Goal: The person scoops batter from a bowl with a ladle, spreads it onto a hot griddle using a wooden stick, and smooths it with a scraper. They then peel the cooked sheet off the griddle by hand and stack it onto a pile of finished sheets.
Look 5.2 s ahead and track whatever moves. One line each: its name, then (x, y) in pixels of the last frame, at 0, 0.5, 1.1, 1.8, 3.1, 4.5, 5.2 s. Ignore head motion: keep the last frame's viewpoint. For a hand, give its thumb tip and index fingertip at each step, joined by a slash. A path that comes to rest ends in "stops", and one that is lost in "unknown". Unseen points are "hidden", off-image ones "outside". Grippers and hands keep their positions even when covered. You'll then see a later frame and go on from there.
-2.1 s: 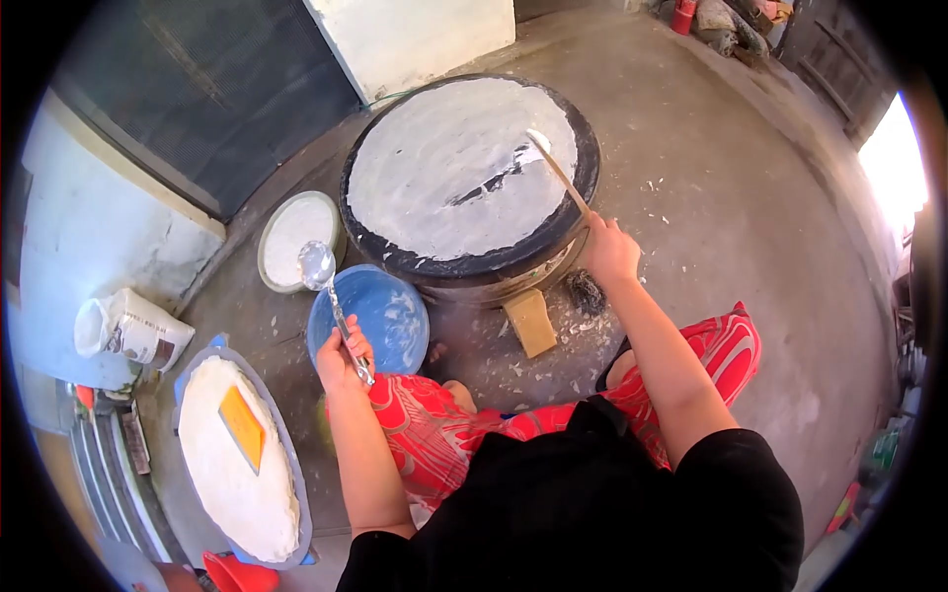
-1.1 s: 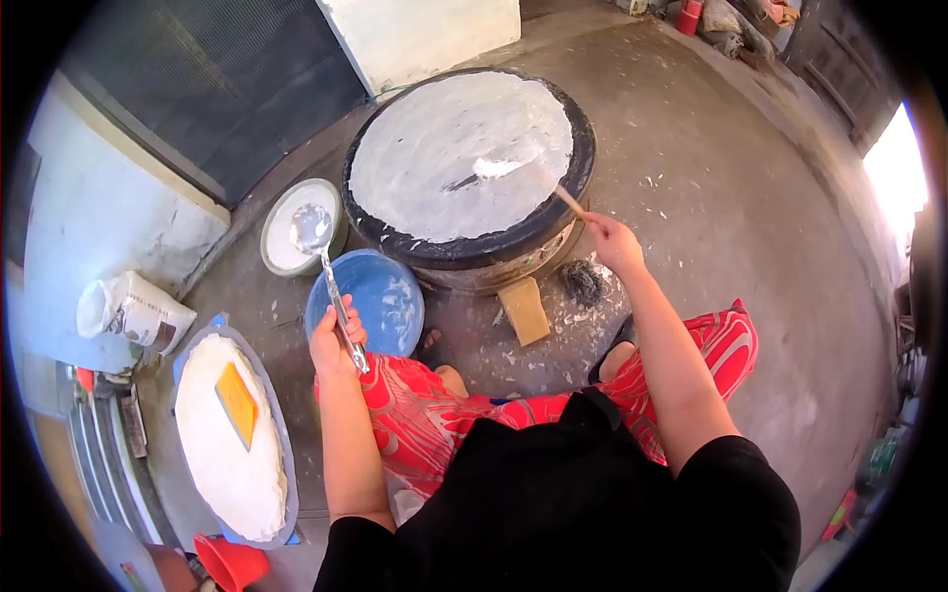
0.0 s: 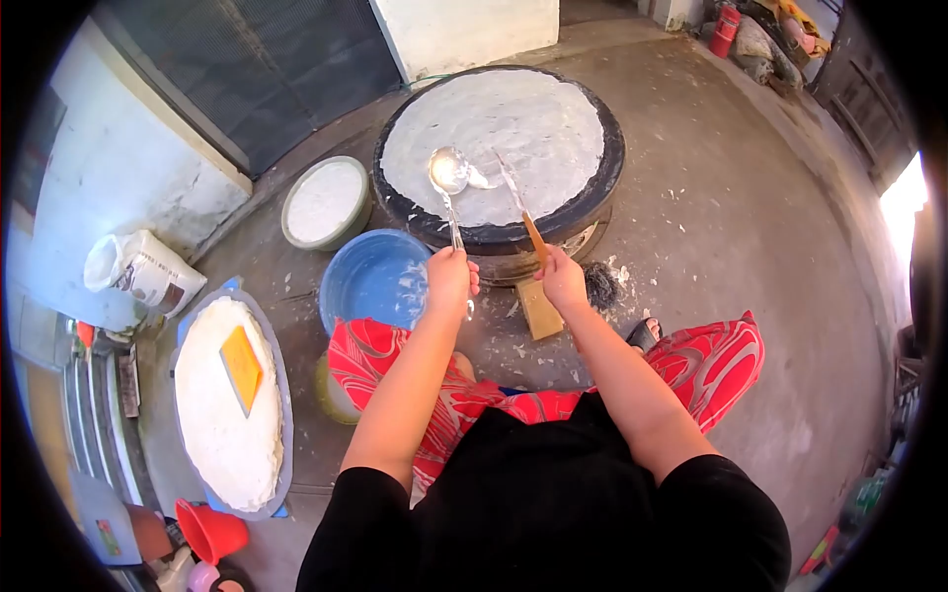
metal ladle: (452, 215) (423, 190) (288, 216) (290, 184) (334, 233) stops
long wooden spreading stick: (530, 226) (545, 206) (522, 211) (525, 208) (541, 179) (542, 165) (551, 198)
left hand: (461, 250)/(470, 257) (405, 231)/(433, 215) (292, 235)/(299, 239) (299, 215)/(287, 209) (332, 324)/(333, 320) unknown
right hand: (545, 258)/(540, 247) (560, 231)/(559, 217) (552, 260)/(549, 236) (557, 268)/(556, 233) (566, 224)/(568, 204) (563, 200)/(561, 182) (577, 242)/(567, 228)

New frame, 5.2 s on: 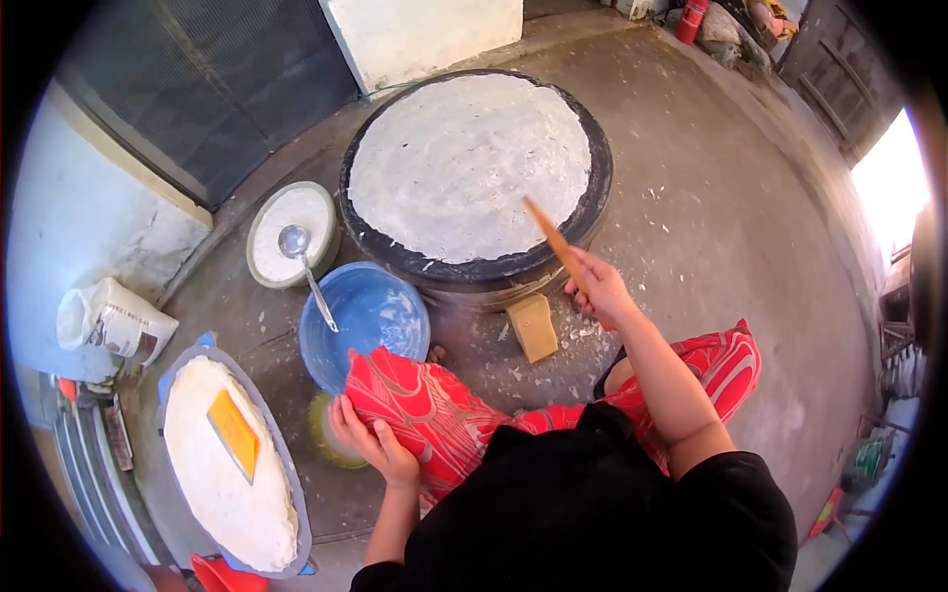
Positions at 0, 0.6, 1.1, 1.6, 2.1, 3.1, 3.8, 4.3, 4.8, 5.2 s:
long wooden spreading stick: (547, 226) (559, 214) (564, 238) (493, 228) (440, 186) (442, 235) (413, 276) (335, 424) (351, 425) (349, 421)
green brush: (371, 464) (371, 464) (371, 464) (371, 464) (371, 464) (371, 464) (371, 464) (367, 438) (372, 450) (357, 448)
right hand: (578, 273)/(564, 257) (588, 259)/(580, 243) (590, 293)/(583, 275) (546, 288)/(537, 255) (475, 221)/(466, 206) (480, 262)/(466, 247) (514, 326)/(501, 297) (365, 402)/(362, 396) (374, 410)/(370, 409) (376, 406)/(370, 408)

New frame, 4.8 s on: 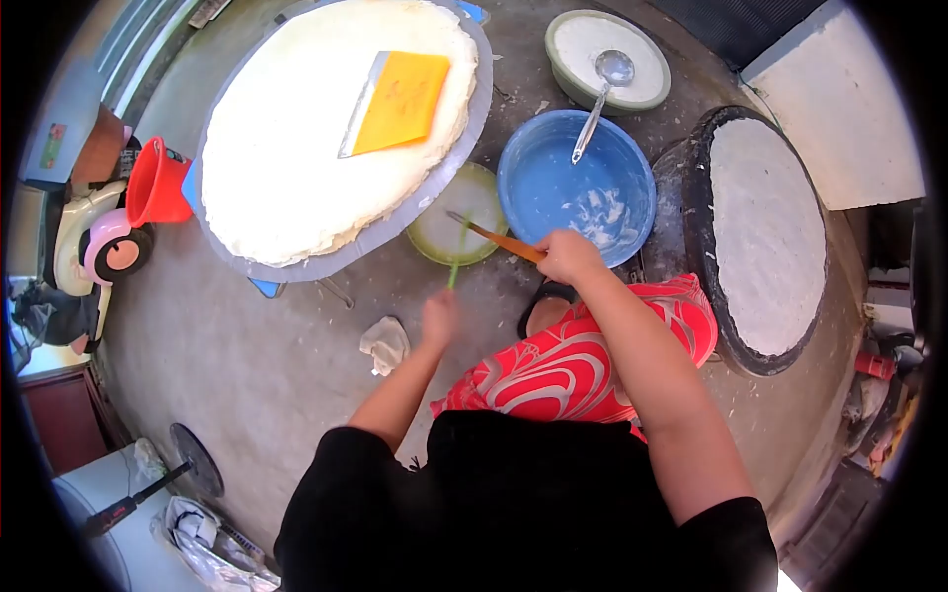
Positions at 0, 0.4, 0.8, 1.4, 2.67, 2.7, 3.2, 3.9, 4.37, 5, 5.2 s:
long wooden spreading stick: (511, 244) (513, 238) (510, 245) (589, 213) (609, 213) stops
yellow scraper: (396, 102) (396, 102) (396, 102) (396, 102) (405, 63) (401, 62) (738, 346) (813, 359) (837, 283) (780, 118) (714, 95)
green brush: (456, 260) (452, 246) (441, 233) (415, 269) stops
left hand: (451, 291)/(449, 293) (444, 278)/(442, 279) (442, 267)/(440, 271) (455, 270)/(442, 264) (380, 103)/(374, 105) (373, 93)/(367, 97) (723, 357)/(750, 357) (699, 314)/(699, 263) (742, 290)/(731, 239) (723, 269)/(700, 228) (724, 274)/(697, 233)
right hand: (549, 264)/(538, 254) (550, 263)/(536, 252) (550, 265)/(539, 256) (658, 264)/(645, 241) (641, 459)/(637, 465) (636, 465)/(630, 472) (744, 407)/(790, 389) (819, 358)/(824, 369) (842, 285)/(853, 285) (799, 133)/(799, 112) (743, 98)/(735, 74)

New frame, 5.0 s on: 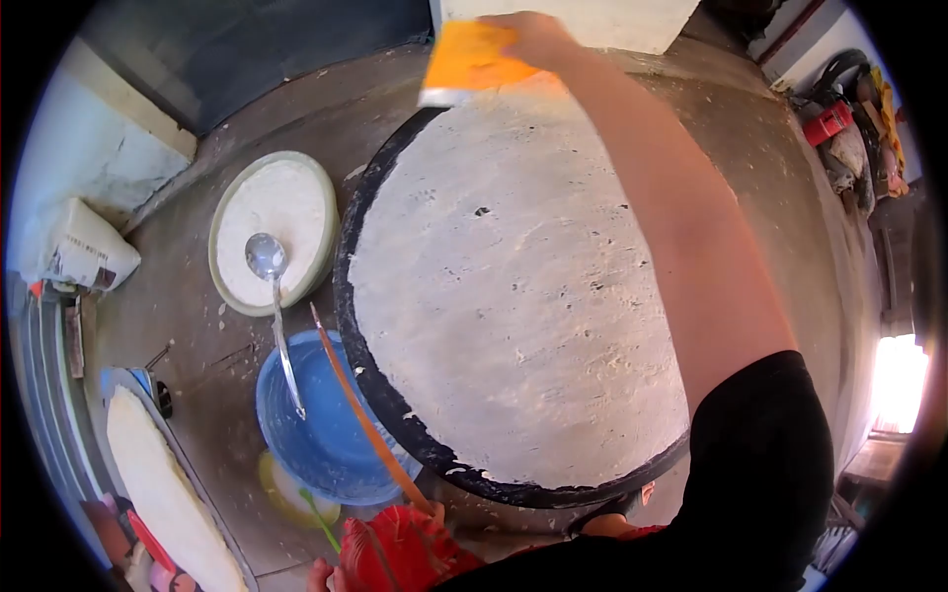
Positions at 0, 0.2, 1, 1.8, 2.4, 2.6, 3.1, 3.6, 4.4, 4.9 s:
yellow scraper: (471, 62) (327, 195) (721, 395) (576, 582) (579, 583) (577, 590) outside outside stops
thin round white crepe sheet: (518, 289) (518, 289) (518, 289) (518, 289) (587, 260) (643, 254) (571, 319) (497, 270) (576, 295) (552, 297)
left hand: outside/(333, 572) outside/(333, 580) outside outside (549, 464)/(544, 460) (637, 505)/(645, 499) (485, 530)/(488, 521) (296, 337)/(290, 325) (619, 509)/(629, 499) (543, 493)/(505, 461)
right hand: (510, 52)/(482, 22) (347, 161)/(302, 149) (741, 420)/(756, 394) outside/(609, 578) outside/(607, 581) outside/(605, 588) outside stops

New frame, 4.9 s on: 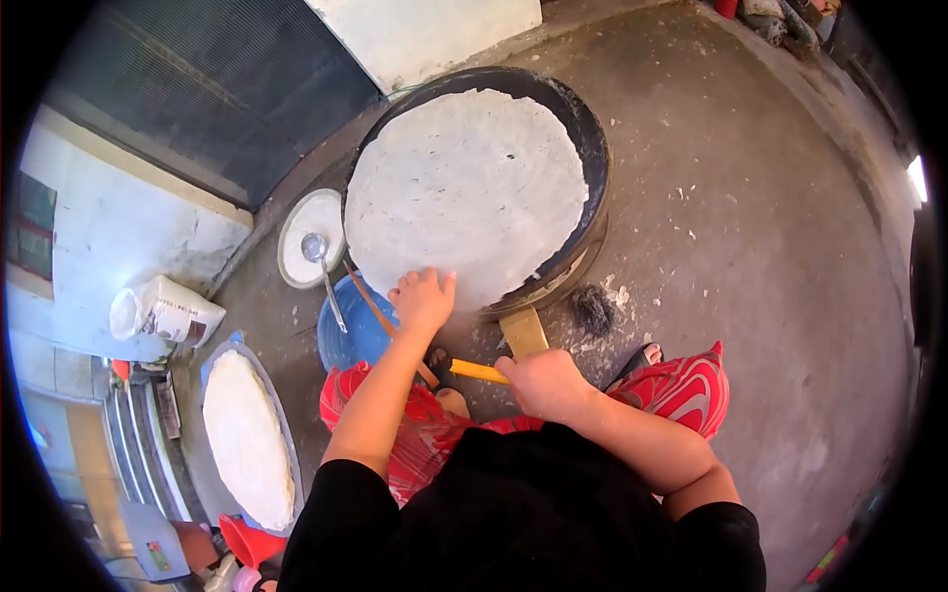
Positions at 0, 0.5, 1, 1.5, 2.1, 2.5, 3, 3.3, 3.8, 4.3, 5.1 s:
yellow scraper: (478, 371) (479, 371) (485, 370) (491, 369) (513, 344) (537, 367) (566, 342) (528, 322) (219, 388) (285, 380) (323, 293)
thin round white crepe sheet: (464, 197) (470, 195) (471, 198) (471, 194) (469, 199) (469, 195) (454, 197) (426, 222) (169, 339) (258, 434) (258, 436)
left hand: (449, 280)/(426, 269) (503, 194)/(489, 171) (479, 173)/(482, 170) (499, 221)/(513, 217) (421, 314)/(417, 261) (403, 303)/(415, 275) (348, 275)/(349, 269) (272, 271)/(276, 262) (128, 433)/(121, 423) (279, 523)/(267, 508) (275, 508)/(262, 497)

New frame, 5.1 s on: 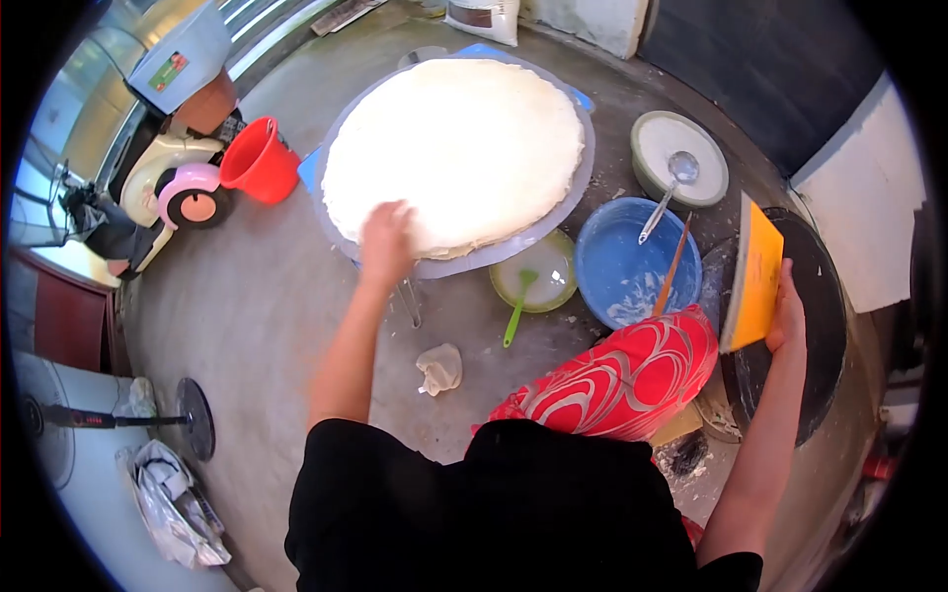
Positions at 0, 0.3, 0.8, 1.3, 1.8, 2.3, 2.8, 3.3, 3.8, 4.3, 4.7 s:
long wooden spreading stick: (671, 272) (671, 272) (671, 272) (671, 272) (671, 272) (796, 297) (808, 343) (721, 361) (725, 362) (758, 358) (754, 316)
yellow scraper: (752, 275) (640, 201) (485, 153) (484, 161) stops
left hand: (403, 234)/(413, 211) (608, 276)/(607, 246) (469, 169)/(470, 175) (460, 215)/(415, 195) (449, 212)/(414, 193) (561, 258)/(576, 238) (607, 289)/(617, 277) (671, 254)/(686, 267) (716, 252)/(709, 255) (759, 291)/(759, 292) (749, 489)/(751, 484)
right hand: (781, 264)/(760, 265) (687, 218)/(667, 204) (734, 295)/(725, 286) (689, 376)/(684, 371) (634, 348)/(644, 353) (781, 356)/(795, 340) (793, 400)/(802, 385) (721, 461)/(731, 438) (726, 466)/(738, 443) (739, 466)/(752, 444) (767, 417)/(771, 395)

